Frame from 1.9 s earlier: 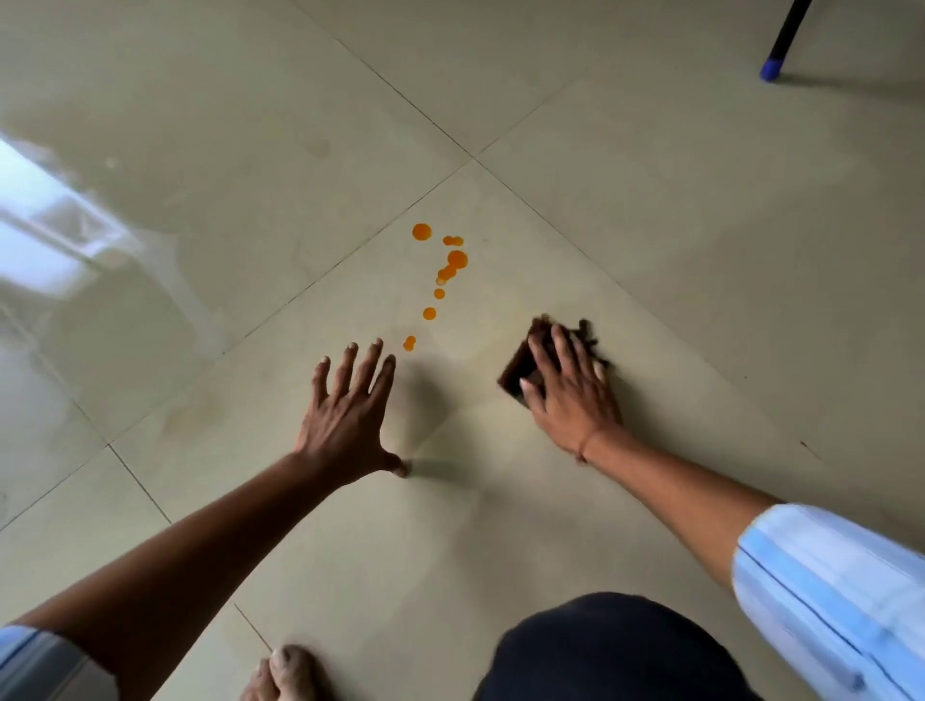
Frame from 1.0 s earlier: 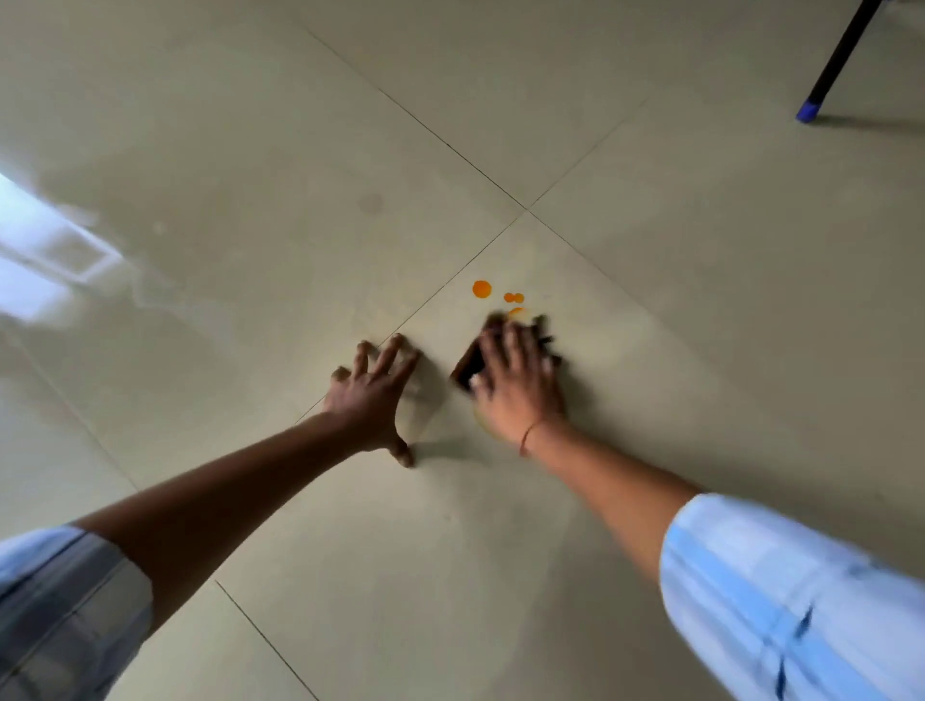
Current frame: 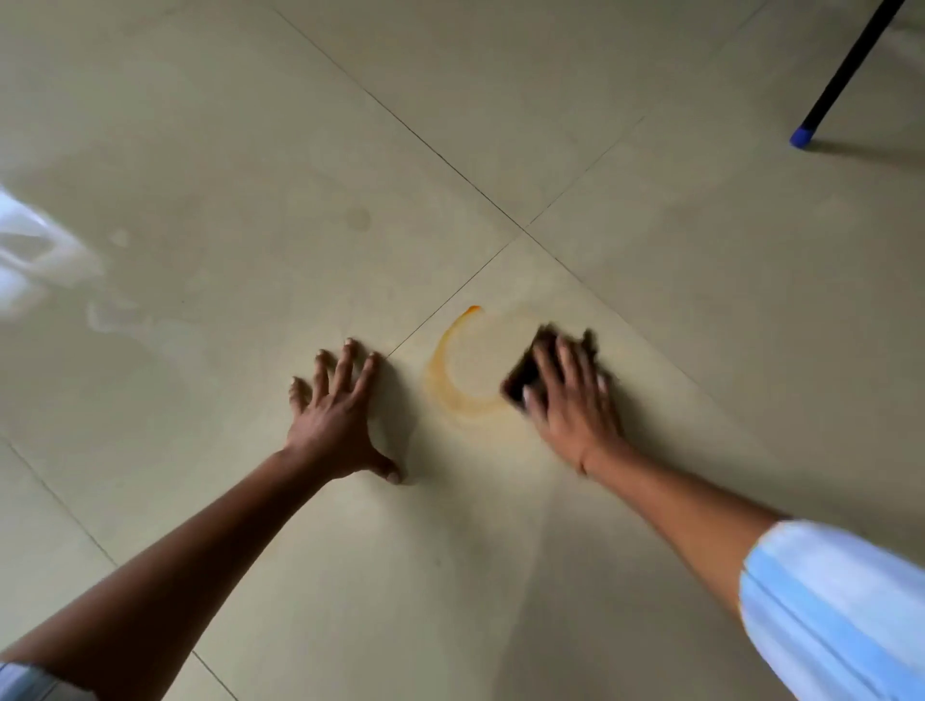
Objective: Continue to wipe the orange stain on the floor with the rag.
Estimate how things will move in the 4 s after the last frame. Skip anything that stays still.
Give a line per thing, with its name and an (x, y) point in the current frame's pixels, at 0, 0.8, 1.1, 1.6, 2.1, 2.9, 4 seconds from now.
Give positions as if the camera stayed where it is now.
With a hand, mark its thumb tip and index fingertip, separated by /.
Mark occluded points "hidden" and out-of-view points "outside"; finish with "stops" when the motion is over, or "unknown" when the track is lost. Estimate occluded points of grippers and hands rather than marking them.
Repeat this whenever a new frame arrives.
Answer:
dark brown checked rag: (551, 369) (523, 354) (449, 438) (402, 396) (257, 409) (273, 348) (224, 559)
left hand: (404, 483)/(369, 350) (348, 509)/(325, 369) (346, 504)/(304, 380) (249, 585)/(165, 472) (166, 631)/(48, 527) (101, 633)/outside (94, 628)/outside
right hand: (527, 384)/(542, 341) (500, 371)/(513, 328) (435, 484)/(424, 426) (381, 431)/(380, 377) (233, 451)/(228, 390) (257, 376)/(255, 325) (243, 614)/(188, 571)

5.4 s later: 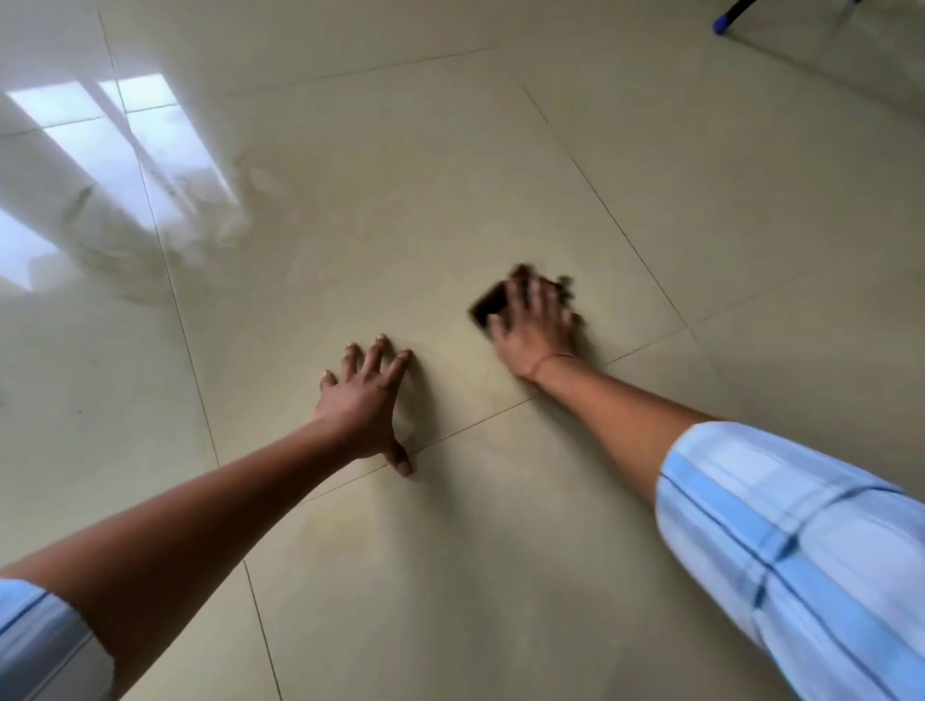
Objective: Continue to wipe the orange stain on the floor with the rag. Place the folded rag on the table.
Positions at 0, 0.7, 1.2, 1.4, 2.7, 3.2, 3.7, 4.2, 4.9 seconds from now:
dark brown checked rag: (519, 302) (454, 282) (251, 413) (362, 483) hidden hidden hidden hidden hidden
left hand: (410, 475)/(403, 346) (269, 498)/(226, 407) (141, 585)/(82, 494) (217, 564)/(172, 468) unknown
right hand: (493, 320)/(515, 281) (427, 297)/(444, 257) (230, 459)/(229, 397) (356, 536)/(332, 474) unknown

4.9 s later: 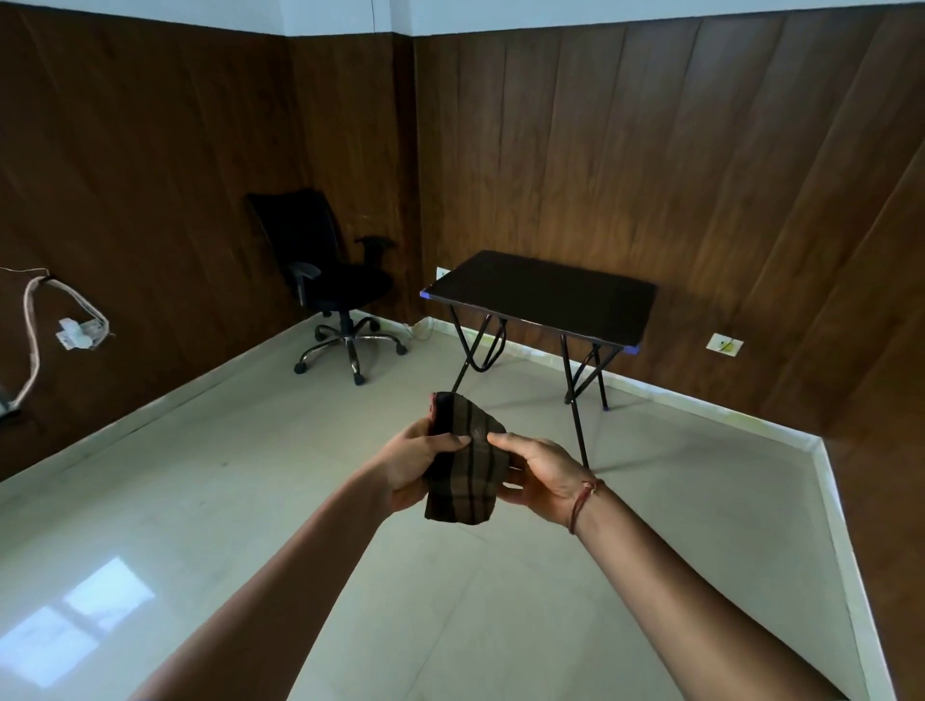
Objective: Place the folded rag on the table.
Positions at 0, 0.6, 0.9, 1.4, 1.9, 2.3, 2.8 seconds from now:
dark brown checked rag: (465, 460) (474, 415) (462, 433) (467, 406) (522, 333) (546, 313) (588, 310)
left hand: (468, 446)/(475, 424) (446, 416)/(464, 397) (435, 394)/(443, 389) (439, 375)/(454, 374) (511, 328)/(517, 325) (533, 313)/(533, 313) (581, 303)/(584, 303)
right hand: (485, 442)/(483, 444) (496, 418)/(483, 401) (494, 410)/(480, 384) (495, 382)/(475, 387) (534, 330)/(528, 324) (567, 307)/(558, 312) (596, 312)/(596, 312)

